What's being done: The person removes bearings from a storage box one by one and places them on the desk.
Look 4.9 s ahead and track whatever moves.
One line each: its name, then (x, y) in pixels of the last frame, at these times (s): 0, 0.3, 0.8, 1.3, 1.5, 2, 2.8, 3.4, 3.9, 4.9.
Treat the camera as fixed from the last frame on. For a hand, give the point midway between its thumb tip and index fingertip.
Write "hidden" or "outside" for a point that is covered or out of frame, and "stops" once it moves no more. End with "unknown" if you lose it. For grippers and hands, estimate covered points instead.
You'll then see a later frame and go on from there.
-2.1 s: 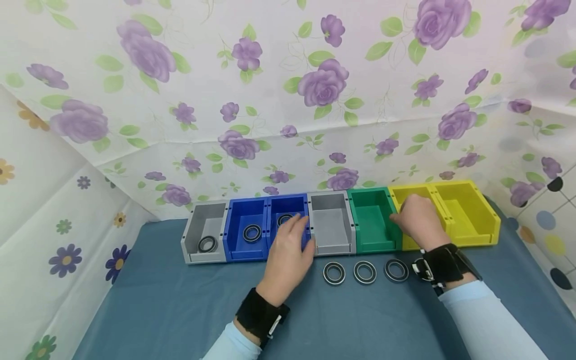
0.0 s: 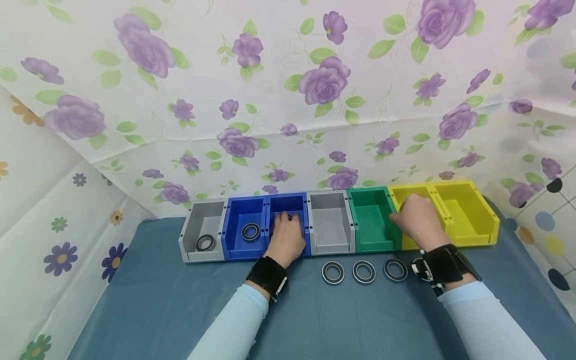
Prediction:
black and silver ring bearing: (288, 219) hidden hidden hidden hidden (283, 219) (290, 225) (295, 243) (297, 262) (303, 274)
left hand: (296, 223) (297, 226) (296, 227) (296, 230) (296, 230) (290, 216) (293, 221) (300, 238) (301, 257) (307, 270)

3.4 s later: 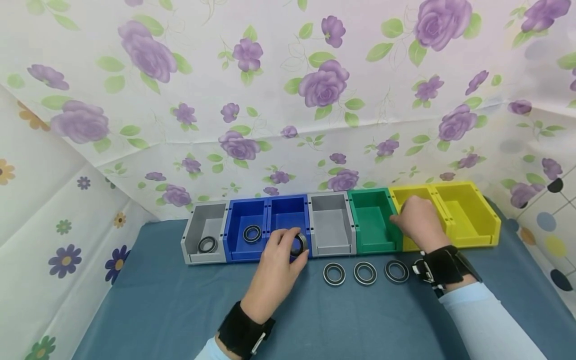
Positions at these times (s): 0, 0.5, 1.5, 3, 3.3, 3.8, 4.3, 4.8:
black and silver ring bearing: (296, 244) (298, 263) (304, 275) stops
left hand: (301, 239) (302, 258) (308, 271) (293, 246) (271, 228) (254, 219) stops

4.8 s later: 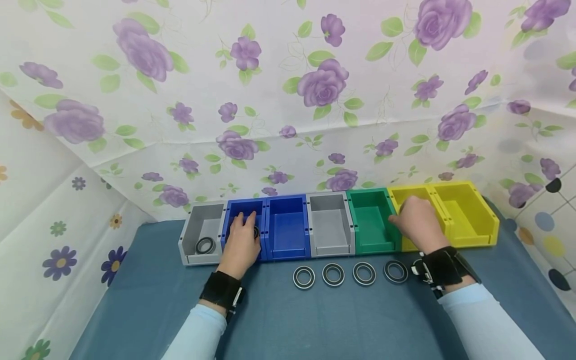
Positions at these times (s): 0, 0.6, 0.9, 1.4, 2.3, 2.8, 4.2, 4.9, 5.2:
black and silver ring bearing: (252, 234) (253, 232) (253, 232) (250, 229) (244, 222) (252, 229) (270, 264) (276, 276) (276, 279)
left hand: (255, 223) (256, 226) (256, 229) (255, 233) (245, 216) (254, 223) (275, 258) (280, 271) (281, 273)

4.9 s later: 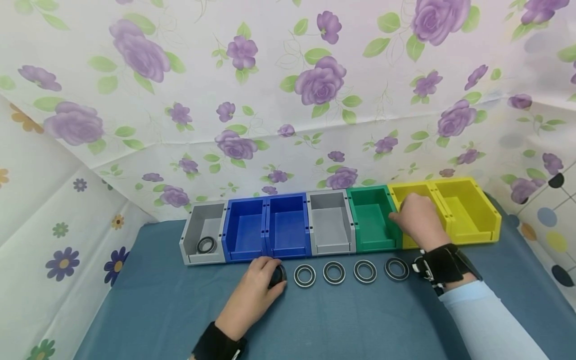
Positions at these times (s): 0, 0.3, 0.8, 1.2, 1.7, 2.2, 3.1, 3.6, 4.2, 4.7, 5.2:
black and silver ring bearing: (205, 244) (205, 244) (205, 244) (205, 244) (205, 244) (205, 244) (205, 244) (209, 240) (211, 236) (211, 238) (210, 230)
left hand: (281, 269) (282, 272) (282, 272) (281, 272) (275, 262) (229, 230) (212, 230) (212, 231) (214, 237) (214, 240) (210, 223)

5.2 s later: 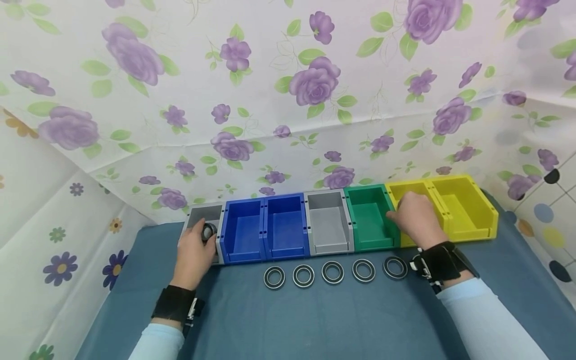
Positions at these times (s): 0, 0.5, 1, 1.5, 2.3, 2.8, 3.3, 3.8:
black and silver ring bearing: (208, 232) (201, 230) (212, 244) (221, 257) (234, 270) (236, 276) (238, 282) (240, 283)
left hand: (208, 225) (205, 224) (217, 237) (225, 251) (239, 264) (245, 271) (246, 275) (246, 277)

